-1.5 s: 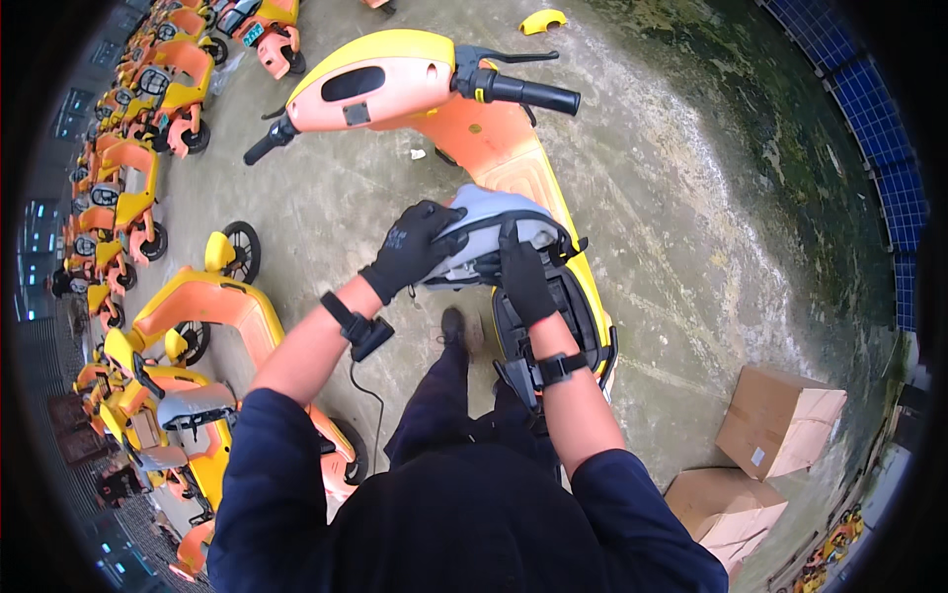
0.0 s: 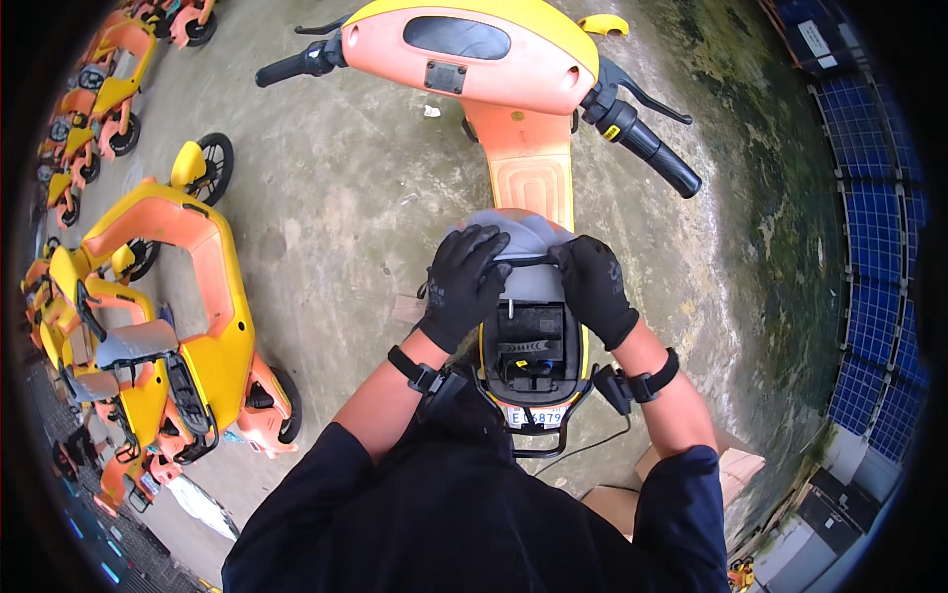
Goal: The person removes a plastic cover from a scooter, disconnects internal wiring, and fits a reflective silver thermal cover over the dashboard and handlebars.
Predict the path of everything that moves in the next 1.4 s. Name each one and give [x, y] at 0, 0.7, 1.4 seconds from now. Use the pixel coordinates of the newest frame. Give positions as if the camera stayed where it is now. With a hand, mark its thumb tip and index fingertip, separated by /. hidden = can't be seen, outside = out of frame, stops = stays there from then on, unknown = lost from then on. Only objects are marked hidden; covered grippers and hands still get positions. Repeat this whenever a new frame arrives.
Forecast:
grey scooter seat cover: [524, 252] [505, 239] [527, 250]
left hand: [504, 265]/[505, 235] [456, 264]/[461, 237] [493, 232]/[495, 225]
right hand: [556, 253]/[563, 256] [559, 246]/[559, 243] [577, 240]/[583, 249]

